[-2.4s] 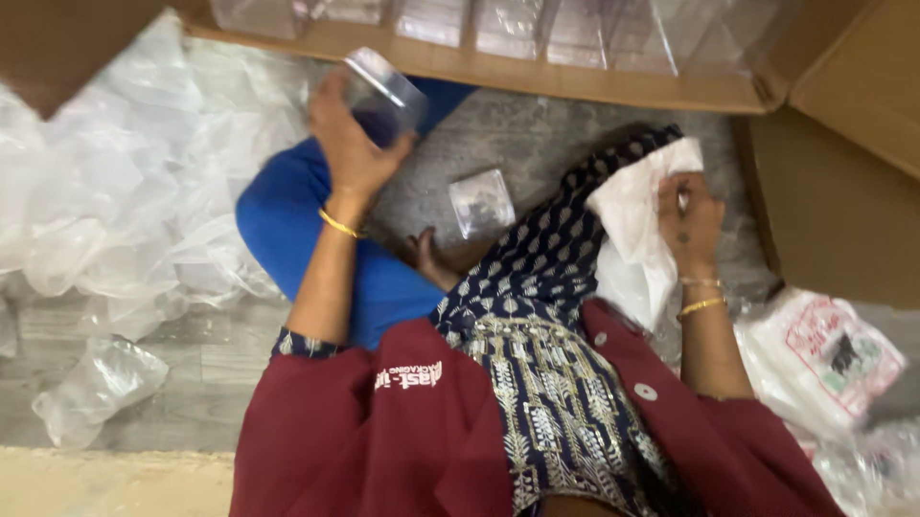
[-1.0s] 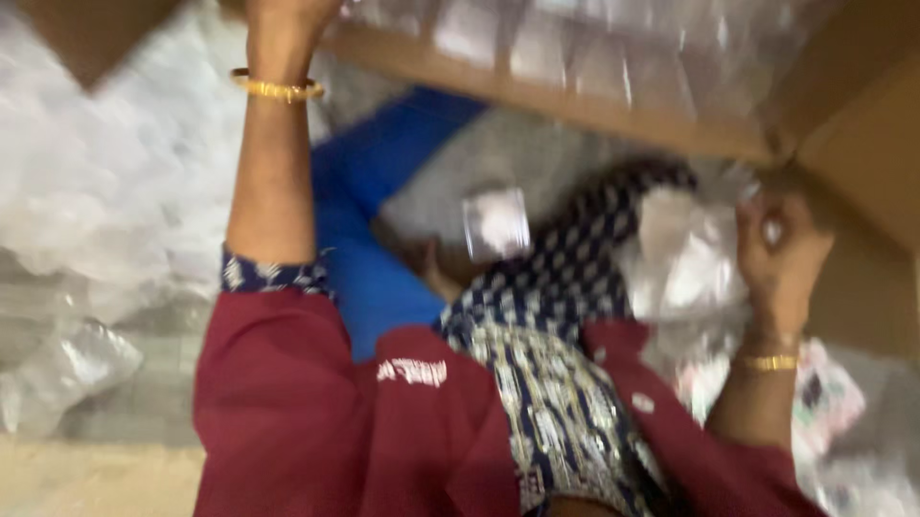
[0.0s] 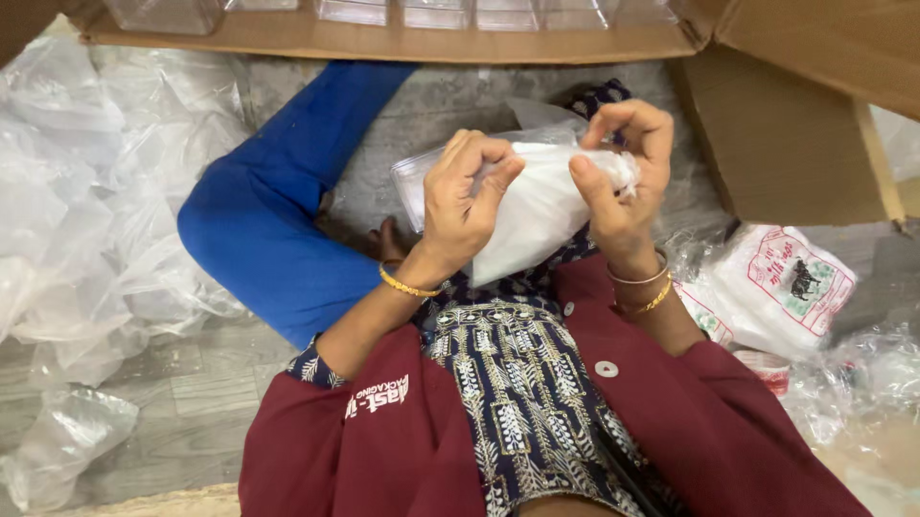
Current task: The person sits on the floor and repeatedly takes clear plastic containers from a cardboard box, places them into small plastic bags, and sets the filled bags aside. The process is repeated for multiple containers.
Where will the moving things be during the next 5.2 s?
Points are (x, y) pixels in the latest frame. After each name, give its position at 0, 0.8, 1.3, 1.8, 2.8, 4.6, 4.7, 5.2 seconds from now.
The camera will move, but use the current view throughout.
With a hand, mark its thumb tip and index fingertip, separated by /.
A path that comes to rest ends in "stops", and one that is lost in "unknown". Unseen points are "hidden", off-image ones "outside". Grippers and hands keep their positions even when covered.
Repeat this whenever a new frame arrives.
bunch of white plastic bags: (535, 204) (541, 217) (536, 237) (534, 250) (500, 248) (549, 229) (542, 239) (532, 253)
left hand: (522, 161)/(511, 164) (552, 224)/(548, 191) (545, 211)/(530, 182) (534, 194)/(518, 184) (418, 208)/(399, 199) (59, 160)/(35, 146) (282, 136)/(271, 114) (521, 186)/(508, 186)
right hand: (579, 165)/(606, 128) outside (567, 181)/(567, 158) (573, 179)/(597, 169) (503, 181)/(504, 174) (593, 182)/(602, 172) (600, 193)/(591, 172) (564, 184)/(581, 167)

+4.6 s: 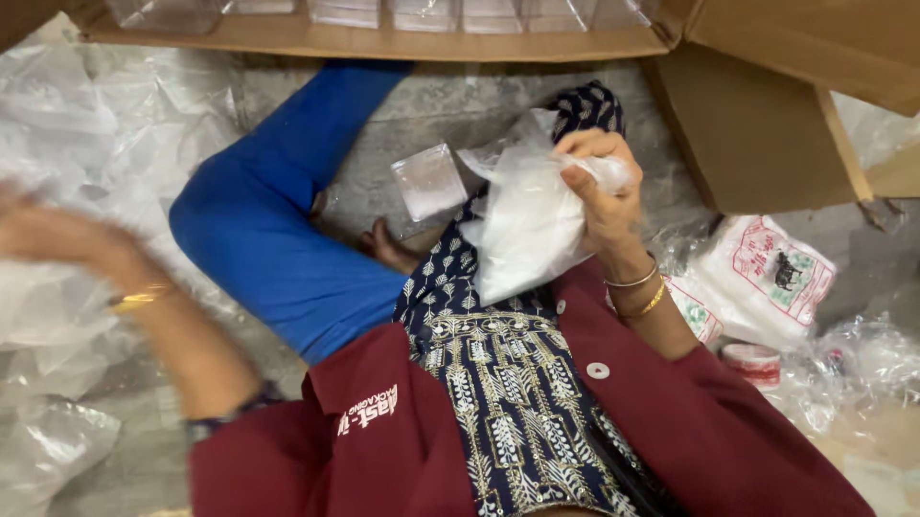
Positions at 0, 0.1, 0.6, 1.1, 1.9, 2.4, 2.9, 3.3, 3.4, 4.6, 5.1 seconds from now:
bunch of white plastic bags: (529, 223) (522, 232) (512, 244) (511, 246) (489, 228) (581, 213) (574, 214) (548, 235) (538, 230) (520, 240) (514, 251)
thin clear plastic bag: hidden hidden hidden (555, 267) (461, 178) (598, 148) (237, 127) hidden hidden hidden hidden
left hand: (42, 162)/(18, 147) (265, 133)/(254, 111) (498, 177)/(486, 178) (512, 197)/(508, 192) (407, 192)/(406, 188) (540, 147)/(548, 145) (200, 162)/(188, 135) (30, 237)/(24, 231) unknown
right hand: (569, 175)/(577, 166) (575, 183)/(566, 165) (541, 177)/(557, 160) (557, 164)/(547, 169) (487, 178)/(487, 162) (619, 162)/(626, 157) (606, 170)/(620, 132) (580, 175)/(587, 178) (561, 177)/(574, 178) (529, 185)/(543, 180) (541, 175)/(535, 191)

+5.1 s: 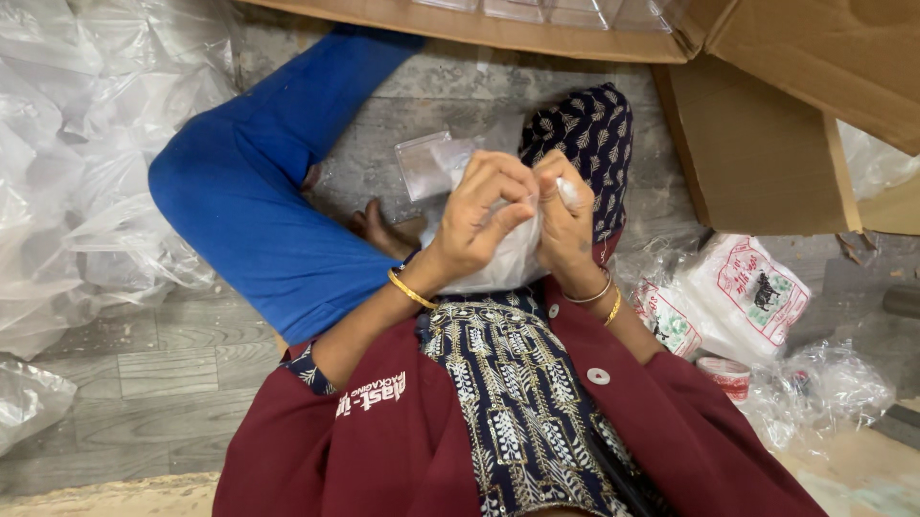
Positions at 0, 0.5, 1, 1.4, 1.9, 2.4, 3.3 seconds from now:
bunch of white plastic bags: (510, 247) (490, 248) (537, 248) (573, 230) (561, 218) (621, 193) (547, 173)
thin clear plastic bag: hidden (465, 212) (517, 212) (593, 179) (501, 195) hidden hidden
left hand: (526, 212)/(519, 203) (415, 200)/(410, 187) (464, 184)/(465, 178) (540, 153)/(547, 157) (461, 187)/(467, 165) outside outside
right hand: (546, 172)/(537, 188) (505, 188)/(507, 186) (557, 188)/(554, 178) (604, 190)/(609, 182) (577, 142)/(592, 124) (681, 157)/(678, 151) (581, 162)/(586, 138)

